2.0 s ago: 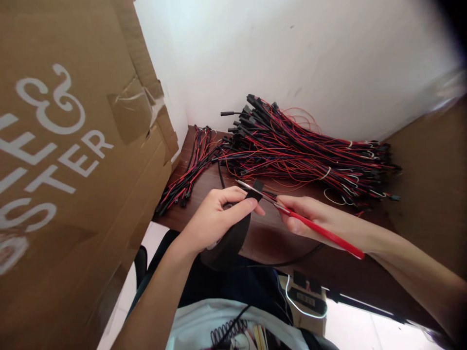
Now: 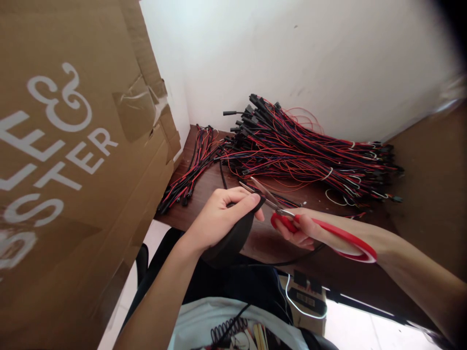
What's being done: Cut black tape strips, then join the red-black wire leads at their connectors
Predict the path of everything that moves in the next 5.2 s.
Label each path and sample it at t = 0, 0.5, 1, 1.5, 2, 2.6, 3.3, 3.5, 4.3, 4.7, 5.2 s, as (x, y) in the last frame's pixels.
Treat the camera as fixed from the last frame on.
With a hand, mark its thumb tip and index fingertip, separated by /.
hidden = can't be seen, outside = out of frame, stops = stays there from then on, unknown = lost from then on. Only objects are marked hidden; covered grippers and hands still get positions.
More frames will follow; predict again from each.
red-handled scissors: hidden hidden (299, 221) (299, 217) (298, 212) (283, 219) stops
black tape roll: (230, 240) (230, 241) (231, 242) (229, 242) (229, 241) (214, 233) stops
short black tape strip: hidden hidden hidden hidden hidden (255, 207) (253, 204) (254, 206) (268, 200) (278, 196) (376, 283)
left hand: (263, 195)/(265, 223) (265, 198)/(268, 223) (266, 198)/(269, 222) (265, 200)/(268, 223) (263, 200)/(265, 227) (241, 187)/(246, 213) (240, 185)/(246, 210) (242, 186)/(247, 211) (244, 187)/(246, 211) (244, 184)/(247, 209) (244, 185)/(248, 208)

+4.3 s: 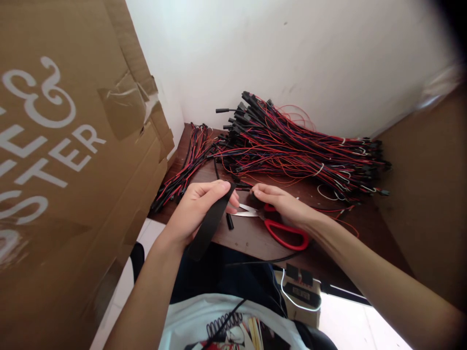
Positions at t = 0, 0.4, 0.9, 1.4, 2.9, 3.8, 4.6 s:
short black tape strip: (260, 197) (269, 192) (363, 273) (346, 293) (346, 291) (348, 291) (349, 295)

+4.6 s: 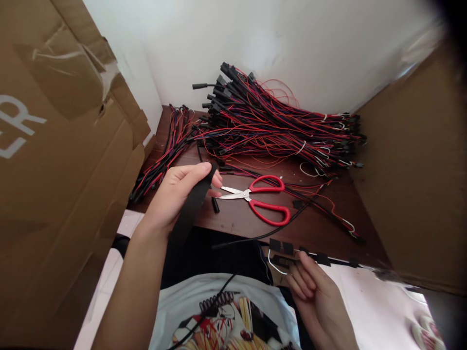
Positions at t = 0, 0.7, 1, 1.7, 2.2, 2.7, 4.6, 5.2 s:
black tape roll: (188, 212) (186, 210) (185, 211) (186, 211) (180, 212) (173, 215) (182, 225) (183, 226)
short black tape strip: (303, 251) (328, 220) (359, 207) hidden hidden hidden hidden hidden
left hand: (217, 165)/(220, 188) (213, 162)/(218, 184) (211, 162)/(217, 183) (213, 161)/(217, 184) (205, 162)/(212, 186) (200, 160)/(209, 185) (219, 192)/(224, 194) (217, 191)/(222, 193)
right hand: (299, 250)/(312, 280) (321, 223)/(324, 230) (342, 206)/(343, 213) (294, 201)/(299, 210) (293, 200)/(300, 208) (291, 201)/(310, 212) unknown

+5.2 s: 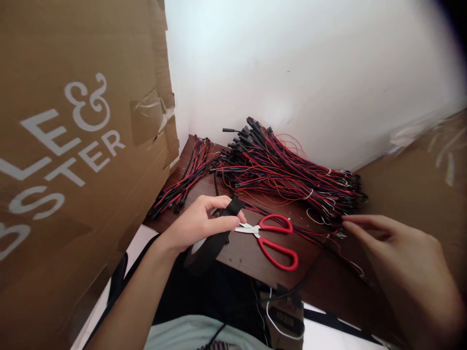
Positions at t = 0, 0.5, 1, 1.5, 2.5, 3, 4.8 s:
red-handled scissors: (265, 235) (265, 235) (265, 235) (265, 235) (265, 235) (265, 235) (278, 234)
black tape roll: (206, 250) (211, 249) (208, 251) (207, 253) (217, 243) (222, 239) (213, 237)
left hand: (243, 222)/(245, 225) (245, 222)/(246, 226) (249, 229)/(245, 228) (244, 263)/(247, 231) (259, 235)/(264, 235) (266, 216)/(270, 229) (246, 197)/(250, 229)
right hand: (345, 224)/(341, 222) (235, 200)/(244, 211) (242, 204)/(246, 215) (246, 210)/(251, 228) (270, 188)/(275, 207) (277, 192)/(276, 200) (274, 242)/(261, 247)

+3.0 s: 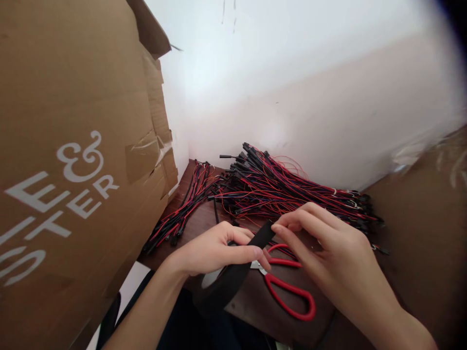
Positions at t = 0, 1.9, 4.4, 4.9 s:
red-handled scissors: (273, 272) (287, 280) hidden hidden
black tape roll: (221, 286) (210, 285) (212, 302) (216, 310)
left hand: (269, 257)/(276, 272) (245, 235)/(253, 272) (246, 243)/(261, 285) (255, 254)/(270, 296)
right hand: (279, 227)/(280, 236) (283, 287)/(270, 289) unknown

